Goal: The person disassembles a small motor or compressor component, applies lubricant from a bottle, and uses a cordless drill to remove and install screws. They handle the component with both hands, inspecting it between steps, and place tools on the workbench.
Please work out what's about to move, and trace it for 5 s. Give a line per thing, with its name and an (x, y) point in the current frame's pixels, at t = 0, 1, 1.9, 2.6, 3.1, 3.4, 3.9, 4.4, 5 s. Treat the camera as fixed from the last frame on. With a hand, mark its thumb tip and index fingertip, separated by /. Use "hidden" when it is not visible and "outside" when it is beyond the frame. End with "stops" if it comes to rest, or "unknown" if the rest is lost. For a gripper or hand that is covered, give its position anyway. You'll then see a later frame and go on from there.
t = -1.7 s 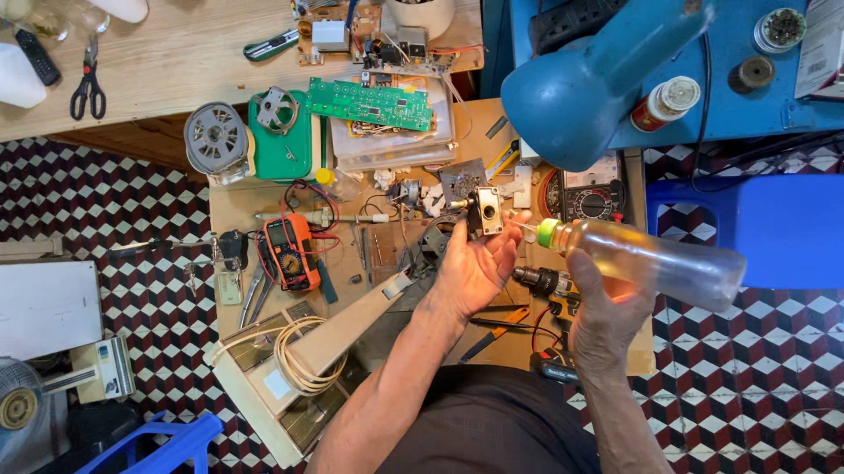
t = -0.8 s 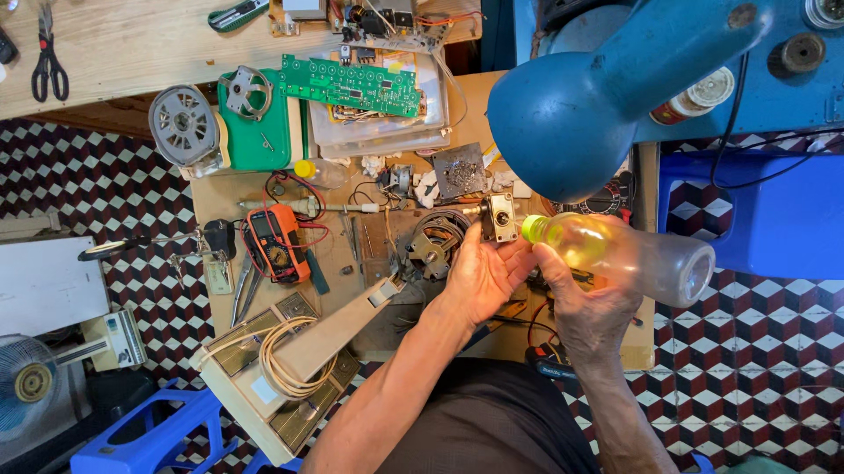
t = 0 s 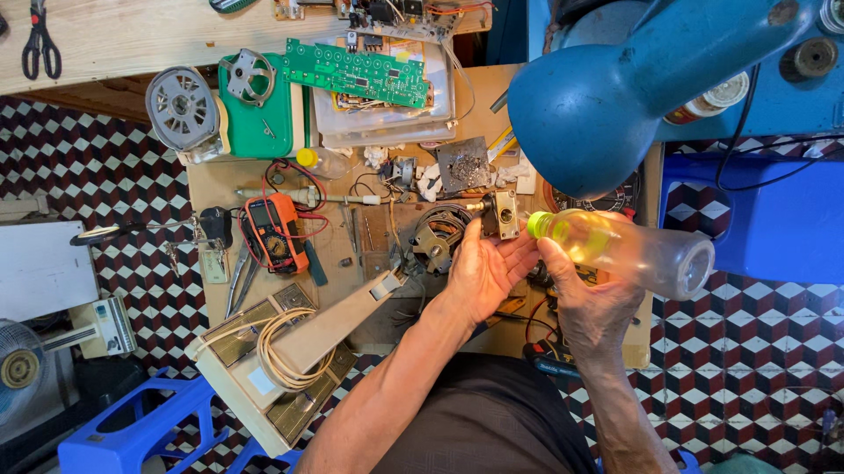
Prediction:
clear oil bottle with green cap: (622, 250) (606, 247) (617, 249) (597, 249) (593, 250) (590, 250) (584, 255) (671, 308) (554, 269)
small black and metal fan gearbox: (501, 215) (498, 214) (497, 218) (498, 220) (496, 220) (498, 221) (496, 220) (494, 227) (463, 271)
left hand: (475, 214)/(525, 222) (473, 217)/(520, 224) (481, 222)/(518, 226) (480, 224)/(515, 233) (480, 222)/(515, 232) (482, 225)/(515, 233) (477, 224)/(515, 233) (477, 229)/(517, 237) (435, 268)/(484, 286)
right hand: (549, 243)/(588, 218) (540, 245)/(574, 221) (533, 249)/(574, 220) (524, 252)/(558, 226) (523, 254)/(556, 226) (521, 252)/(556, 223) (521, 252)/(554, 224) (640, 269)/(632, 245) (576, 231)/(549, 240)

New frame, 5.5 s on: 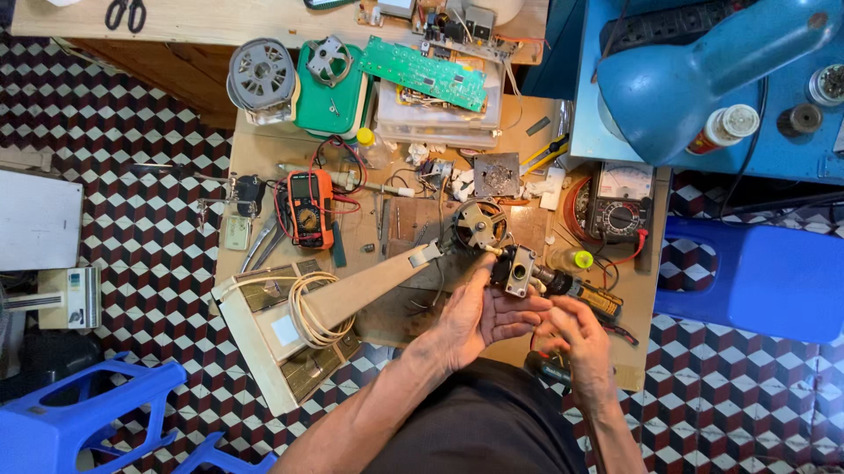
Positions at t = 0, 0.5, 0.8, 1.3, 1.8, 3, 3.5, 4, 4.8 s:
small black and metal fan gearbox: (514, 271) (508, 278) (511, 269) (467, 258) (442, 229) (374, 238) (376, 244) (390, 242) (442, 219)
thin beige motor lead wire: hidden hidden hidden hidden (516, 275) (500, 237) (504, 217) (521, 223) (524, 250)
left hand: (483, 257)/(534, 286) (481, 263)/(526, 281) (462, 262)/(496, 285) (438, 274)/(464, 253) (447, 249)/(435, 214) (373, 252)/(369, 226) (372, 261)/(374, 231) (387, 260)/(386, 230) (452, 244)/(433, 200)
right hand: (565, 312)/(554, 305) (507, 324)/(531, 253) (497, 299)/(520, 244) (442, 283)/(493, 240) (497, 302)/(529, 267) (487, 247)/(491, 227) (488, 234)/(490, 225) (501, 231)/(509, 225) (522, 278)/(535, 256)

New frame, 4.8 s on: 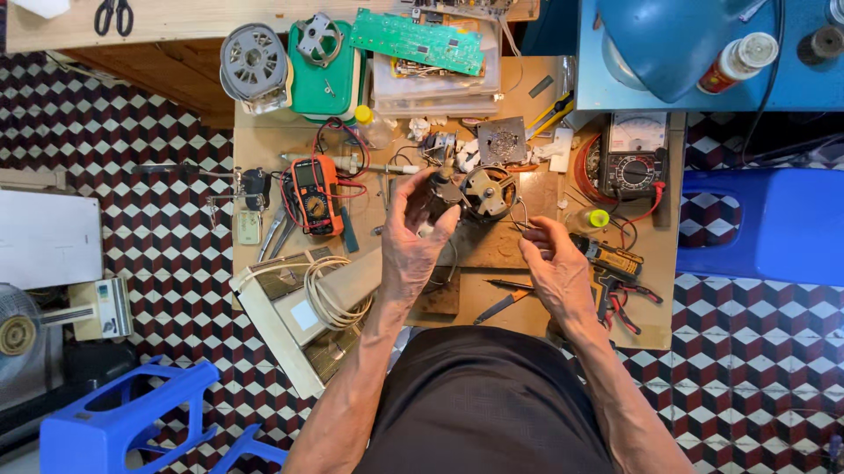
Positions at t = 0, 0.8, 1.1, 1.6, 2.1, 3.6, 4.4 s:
small black and metal fan gearbox: (444, 191) (465, 190) (451, 199) (436, 182) (429, 215) (470, 207) (474, 205)
left hand: (458, 214)/(434, 173) (479, 206)/(447, 164) (462, 222)/(439, 179) (448, 202)/(419, 164) (440, 236)/(413, 197) (484, 225)/(459, 186) (488, 222)/(465, 184)
right hand: (526, 245)/(536, 222) (527, 240)/(536, 218) (534, 228)/(537, 202) (525, 235)/(541, 199) (527, 250)/(536, 245) (568, 179)/(560, 171) (564, 172)/(576, 176)

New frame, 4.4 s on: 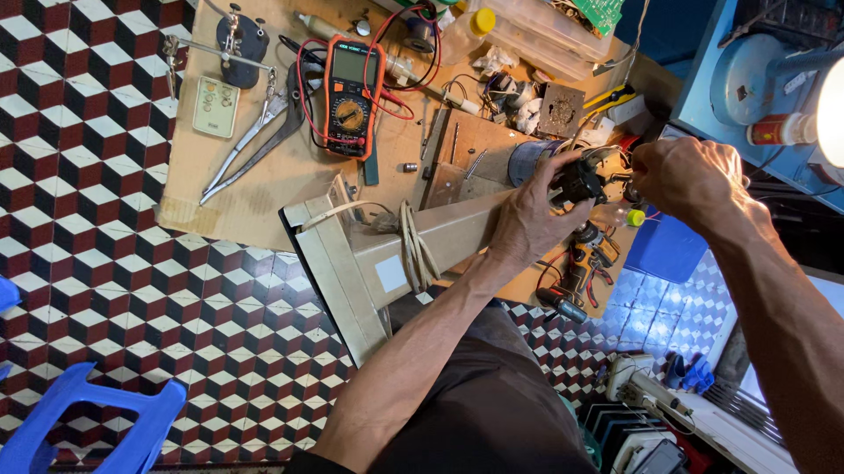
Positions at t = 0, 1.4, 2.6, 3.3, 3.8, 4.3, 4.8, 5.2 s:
small black and metal fan gearbox: (578, 183) (655, 240) (649, 247) (646, 252) (617, 235) (629, 199) (616, 193) (612, 192)
thin metal pick tool: (624, 176) (681, 237) (650, 250) (641, 257) (625, 239) hidden hidden hidden
left hand: (589, 207)/(576, 156) (656, 265)/(649, 204) (640, 277)/(637, 217) (634, 285)/(635, 224) (617, 261)/(599, 203) (630, 213)/(634, 162) (609, 210)/(620, 163) (606, 208)/(612, 160)
right hand: (643, 175)/(646, 183) (691, 253)/(691, 240) (655, 260)/(663, 252) (646, 264)/(651, 256) (642, 258)/(641, 247) (525, 252)/(522, 234) (517, 248)/(517, 228) (510, 245)/(509, 238)

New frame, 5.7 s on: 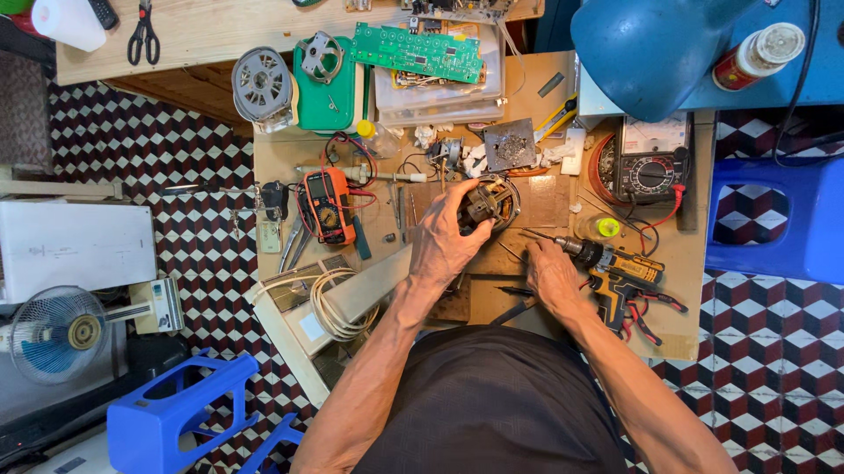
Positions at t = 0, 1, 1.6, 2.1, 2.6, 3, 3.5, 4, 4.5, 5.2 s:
thin beige motor lead wire: (512, 254) (516, 264) (519, 263) (517, 265) (529, 258) stops
left hand: (488, 222)/(473, 182) (492, 230)/(468, 187) (486, 228)/(462, 186) (484, 231)/(460, 188) (475, 236)/(454, 195) (371, 235)/(376, 219) (368, 210)/(372, 204) (390, 202)/(390, 202) (398, 215)/(396, 209) (402, 213)/(401, 210)
right hand: (535, 269)/(530, 250) (530, 285)/(531, 266) (533, 283)/(535, 266) (538, 280)/(540, 264) (521, 272)/(526, 246) (488, 257)/(487, 225) (472, 267)/(468, 251) (509, 290)/(513, 282) (499, 283)/(505, 274) (501, 285)/(509, 276)

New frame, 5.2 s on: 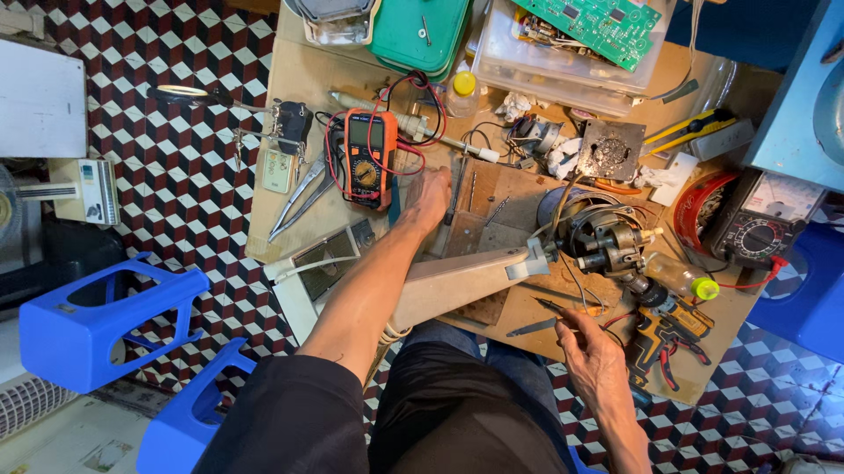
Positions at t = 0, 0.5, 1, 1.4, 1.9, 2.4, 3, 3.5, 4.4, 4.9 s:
yellow and black cordless drill: (674, 315) (674, 315) (674, 315) (674, 315) (677, 317) (697, 356) outside outside outside outside
small screw: hidden (509, 206) (536, 238) (585, 342) (585, 334) (568, 298) (590, 304) (588, 307) (643, 288) (635, 272)
left hand: (445, 189)/(444, 185) (489, 195)/(495, 193) (521, 232)/(528, 237) (572, 329)/(578, 333) (572, 331)/(577, 325) (560, 297)/(570, 301) (581, 296)/(587, 306) (579, 298)/(586, 306) (632, 298)/(652, 294) (625, 283)/(641, 279)
right hand: (562, 327)/(566, 313) (580, 329)/(582, 312) (621, 341)/(617, 319) (666, 355)/(677, 355) (635, 337)/(664, 339) (647, 372)/(660, 365) outside/(750, 469) outside/(717, 462) outside/(755, 468) outside/(789, 437)

